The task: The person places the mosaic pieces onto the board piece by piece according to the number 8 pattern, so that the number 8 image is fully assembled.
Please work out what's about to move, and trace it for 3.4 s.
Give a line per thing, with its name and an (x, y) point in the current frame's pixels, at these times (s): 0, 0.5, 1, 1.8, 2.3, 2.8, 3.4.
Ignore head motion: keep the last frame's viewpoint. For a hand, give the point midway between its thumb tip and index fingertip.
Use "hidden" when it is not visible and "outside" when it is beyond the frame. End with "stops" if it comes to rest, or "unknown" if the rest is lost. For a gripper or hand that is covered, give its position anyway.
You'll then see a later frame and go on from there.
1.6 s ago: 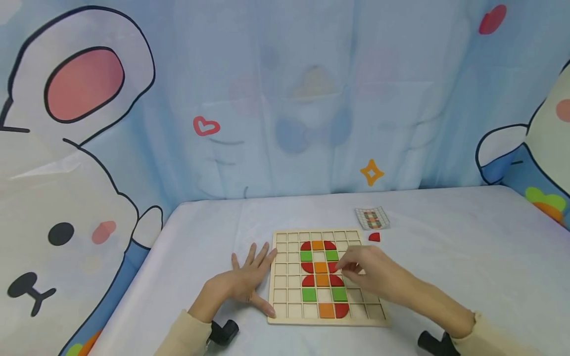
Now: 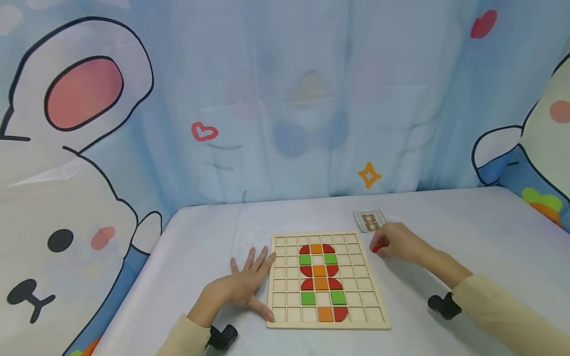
red quarter-circle mosaic piece: (377, 248) (358, 258) (324, 289) (309, 313) stops
right hand: (387, 250) (366, 260) (334, 289) (317, 308) (318, 308) (320, 307) (329, 297)

